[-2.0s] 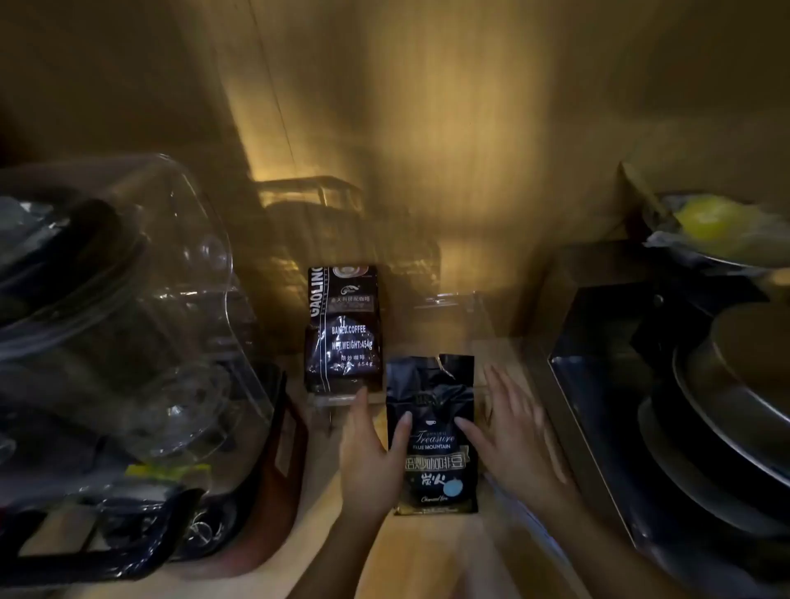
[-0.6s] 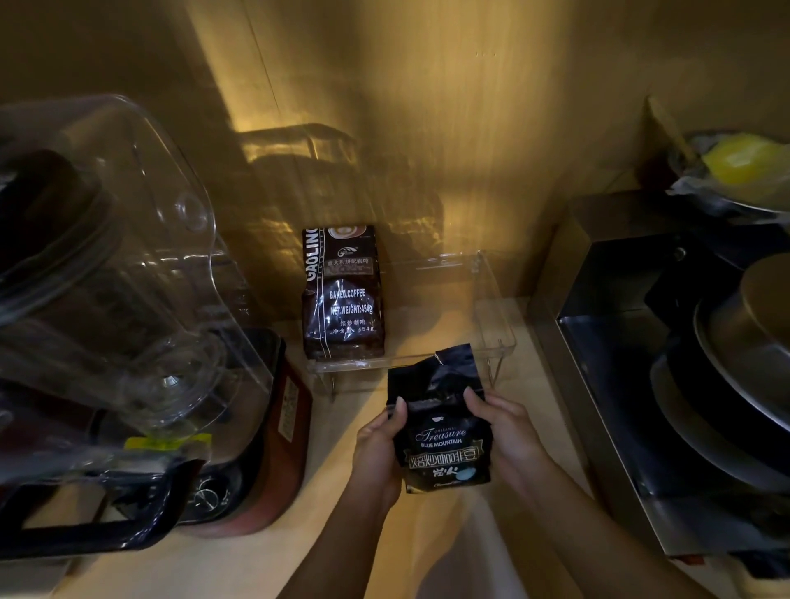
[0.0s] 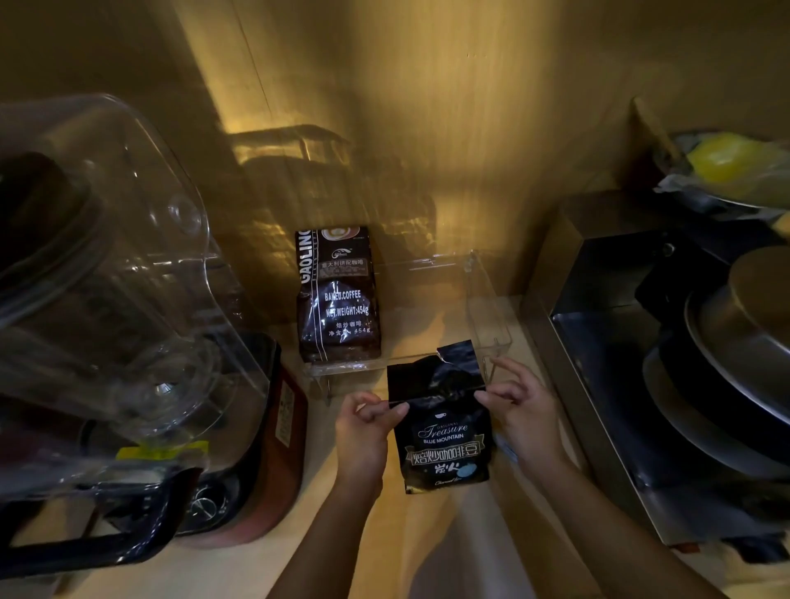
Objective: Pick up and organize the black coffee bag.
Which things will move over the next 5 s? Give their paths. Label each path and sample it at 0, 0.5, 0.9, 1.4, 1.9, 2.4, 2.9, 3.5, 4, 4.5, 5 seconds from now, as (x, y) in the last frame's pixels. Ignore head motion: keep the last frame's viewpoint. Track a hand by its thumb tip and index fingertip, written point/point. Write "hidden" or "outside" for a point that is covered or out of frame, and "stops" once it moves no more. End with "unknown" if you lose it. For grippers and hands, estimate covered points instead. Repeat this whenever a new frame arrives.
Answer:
black coffee bag: (441, 426) (444, 449) (457, 456) (449, 465) (442, 453) (445, 448) (446, 449) (455, 450) (442, 449) (442, 450) (433, 440)
left hand: (403, 409)/(384, 402) (401, 412)/(408, 415) (449, 414)/(454, 413) (459, 418)/(435, 435) (413, 407)/(415, 411) (406, 418)/(411, 421) (405, 414)/(407, 419) (430, 418)/(430, 418) (400, 410)/(399, 424) (424, 424)/(424, 419) (409, 413)/(408, 410)
right hand: (475, 395)/(483, 365) (478, 403)/(479, 410) (468, 411)/(464, 415) (469, 412)/(469, 420) (455, 411)/(450, 410) (468, 409)/(469, 415) (482, 404)/(489, 415) (491, 401)/(505, 423) (485, 403)/(483, 415) (468, 415)/(471, 418) (462, 410)/(461, 412)

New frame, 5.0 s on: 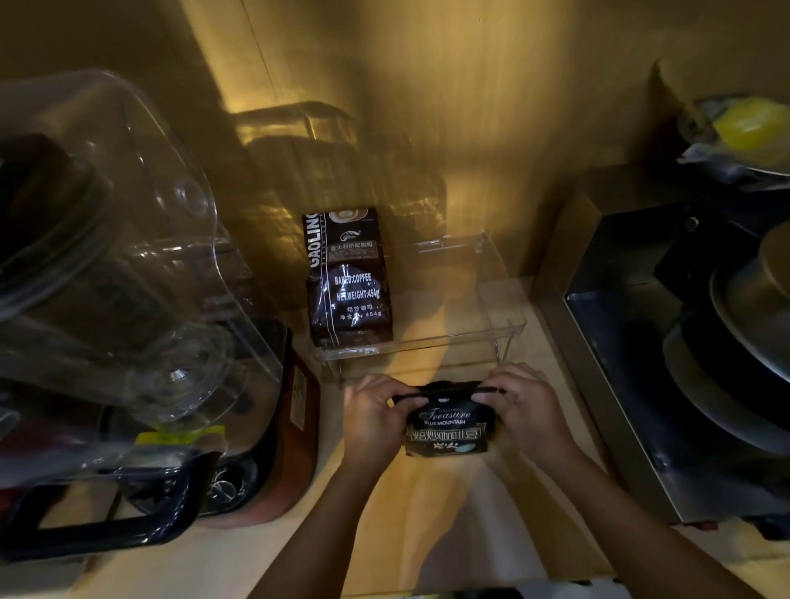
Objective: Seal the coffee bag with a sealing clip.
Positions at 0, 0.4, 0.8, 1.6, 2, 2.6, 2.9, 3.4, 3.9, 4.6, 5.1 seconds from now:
black coffee bag: (448, 422) (464, 424) (458, 418) (463, 415) (463, 425) (467, 427) (464, 432) (464, 435) (464, 433) (464, 426) (471, 424)
light blue sealing clip: (543, 453) (543, 453) (543, 453) (516, 378) (517, 401) (520, 405) (517, 408) (515, 409) (529, 411) (515, 391) (483, 392)
left hand: (423, 396)/(423, 393) (457, 406)/(462, 399) (467, 385)/(470, 389) (457, 384)/(481, 378) (480, 379)/(482, 383) (470, 388)/(474, 397) (468, 380)/(469, 405) (470, 381)/(471, 408) (473, 379)/(470, 393) (457, 388)/(465, 383) (474, 391)/(473, 382)
right hand: (477, 393)/(476, 394) (472, 399)/(473, 400) (524, 421)/(535, 414) (518, 395)/(522, 394) (520, 410)/(526, 409) (516, 423)/(521, 415) (534, 425)/(522, 407) (539, 432)/(532, 422) (537, 434)/(543, 424) (532, 411)/(528, 402) (485, 400)/(480, 376)

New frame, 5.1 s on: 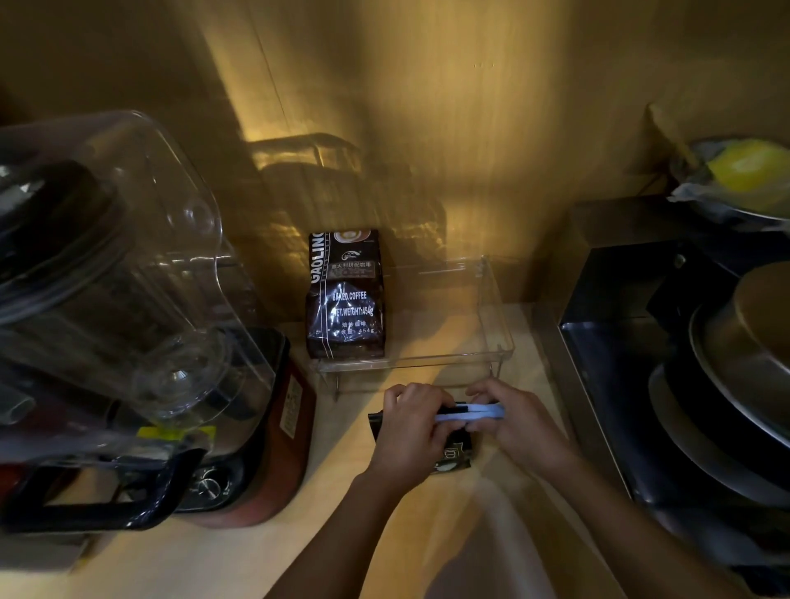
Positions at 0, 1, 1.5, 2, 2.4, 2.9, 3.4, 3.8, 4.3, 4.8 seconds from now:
black coffee bag: (448, 445) (444, 435) (445, 432) (440, 429) (441, 425) (449, 428) (453, 426) (456, 427) (465, 428) (475, 435)
light blue sealing clip: (462, 414) (457, 400) (406, 402) (408, 404) (433, 400) (442, 399) (450, 399) (448, 397) (456, 399) (470, 405)
left hand: (454, 412)/(454, 403) (450, 394)/(448, 391) (434, 394)/(444, 395) (443, 391)/(451, 392) (436, 402)/(427, 377) (437, 401)/(428, 388) (427, 406)/(419, 392) (432, 401)/(425, 389) (445, 396)/(439, 384) (459, 402)/(462, 397)
right hand: (466, 422)/(462, 397) (472, 410)/(473, 394) (451, 406)/(452, 389) (441, 411)/(436, 395) (447, 406)/(450, 389) (455, 404)/(456, 388) (468, 402)/(471, 390) (463, 397)/(463, 383) (469, 399)/(473, 390) (475, 405)/(478, 399)

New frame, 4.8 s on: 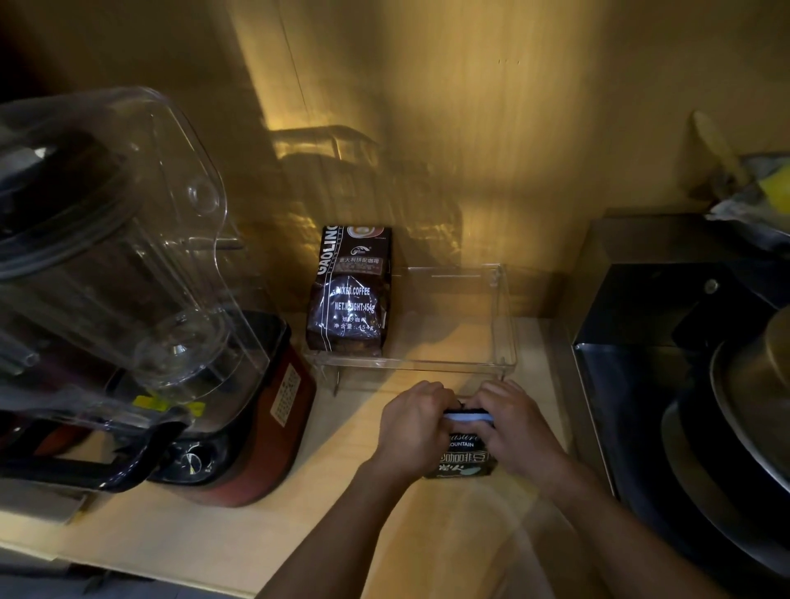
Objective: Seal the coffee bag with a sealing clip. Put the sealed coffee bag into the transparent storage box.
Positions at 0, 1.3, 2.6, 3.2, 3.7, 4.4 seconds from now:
black coffee bag: (463, 448) (451, 443) (460, 440) (457, 437) (455, 313) (450, 295)
light blue sealing clip: (462, 416) (438, 410) (454, 412) (451, 411) (451, 278) (445, 248)
left hand: (450, 411)/(453, 406) (422, 413)/(419, 406) (430, 429)/(421, 409) (463, 480)/(435, 419) (447, 362)/(423, 302) (441, 331)/(411, 303)
right hand: (467, 418)/(471, 411) (440, 411)/(443, 394) (467, 423)/(466, 381) (466, 486)/(471, 423) (454, 366)/(471, 301) (472, 348)/(492, 317)

